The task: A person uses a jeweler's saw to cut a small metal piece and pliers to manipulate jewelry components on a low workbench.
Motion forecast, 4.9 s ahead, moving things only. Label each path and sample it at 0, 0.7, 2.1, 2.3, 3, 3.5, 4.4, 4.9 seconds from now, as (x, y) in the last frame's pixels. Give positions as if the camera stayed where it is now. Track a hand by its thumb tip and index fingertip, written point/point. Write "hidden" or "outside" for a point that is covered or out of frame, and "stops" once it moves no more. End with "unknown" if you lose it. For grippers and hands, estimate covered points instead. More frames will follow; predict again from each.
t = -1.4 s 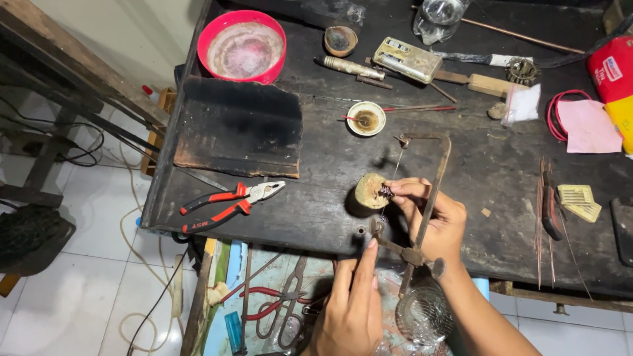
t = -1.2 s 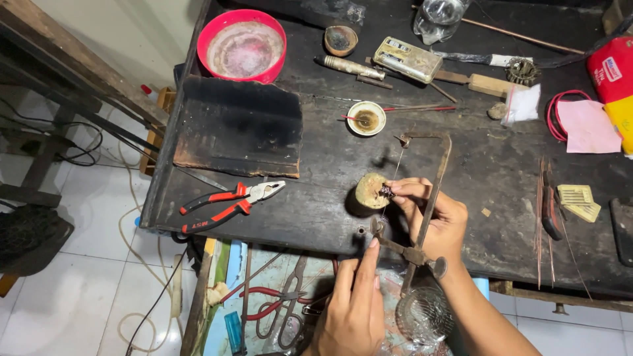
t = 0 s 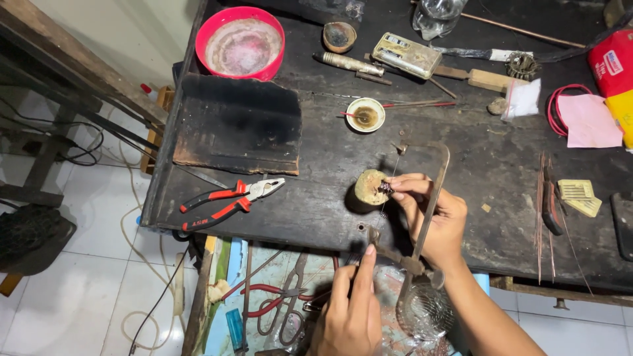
metal-framed jeweler's saw: (424, 229) (427, 233) (423, 235) (422, 230) (416, 242) (347, 234) (333, 221) (332, 223)
left hand: (364, 284)/(373, 249) (366, 285)/(375, 250) (365, 292)/(373, 260) (367, 290)/(373, 257) (362, 297)/(370, 264) (358, 300)/(360, 271) (357, 291)/(358, 257) (355, 297)/(355, 263)

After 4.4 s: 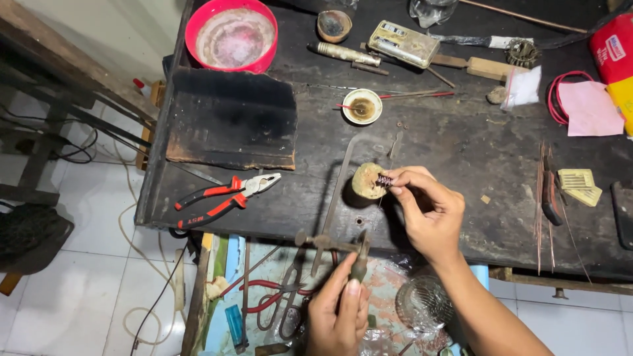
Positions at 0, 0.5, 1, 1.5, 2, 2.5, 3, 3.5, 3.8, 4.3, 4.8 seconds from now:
metal-framed jeweler's saw: (329, 216) (329, 218) (326, 217) (312, 225) (316, 222) (315, 221) (408, 241) (418, 226) (418, 225) (417, 224) (420, 219)
left hand: (355, 286)/(356, 252) (353, 292)/(353, 258) (353, 292)/(354, 258) (335, 293)/(335, 264) (338, 289)/(336, 259) (338, 289)/(336, 257) (346, 294)/(353, 265) (360, 282)/(363, 248) stops
right hand: (396, 183)/(393, 186) (395, 183)/(394, 186) (395, 184)/(393, 187) (398, 183)/(403, 185) (397, 185)/(415, 181) (396, 188)/(419, 184) (395, 181)/(397, 182) (395, 182)/(392, 180) (392, 186)/(393, 184) stops

